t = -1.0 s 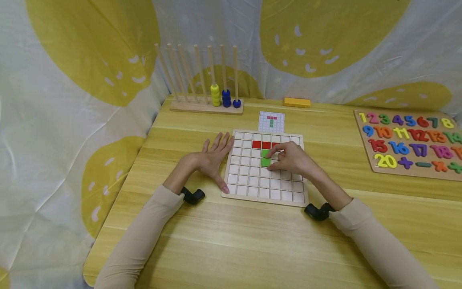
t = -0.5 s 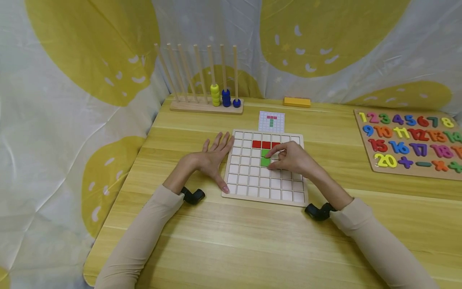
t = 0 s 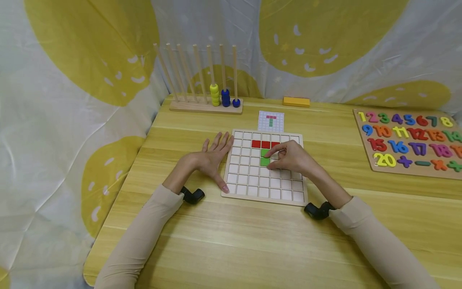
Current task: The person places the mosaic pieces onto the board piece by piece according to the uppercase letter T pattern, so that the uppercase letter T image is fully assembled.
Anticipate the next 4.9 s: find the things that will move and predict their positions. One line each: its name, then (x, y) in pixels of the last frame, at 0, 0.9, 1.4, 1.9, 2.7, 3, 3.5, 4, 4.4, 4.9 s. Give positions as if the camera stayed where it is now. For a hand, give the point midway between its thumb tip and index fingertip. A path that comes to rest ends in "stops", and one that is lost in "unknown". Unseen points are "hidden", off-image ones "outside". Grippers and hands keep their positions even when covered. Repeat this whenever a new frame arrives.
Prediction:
green square mosaic tile: hidden (323, 179) (323, 179) (325, 178) (323, 178) (314, 171) (280, 172) (265, 171) stops
right hand: (262, 164) (277, 161) (316, 172) (322, 180) (321, 178) (312, 173) (279, 174) (264, 175) stops

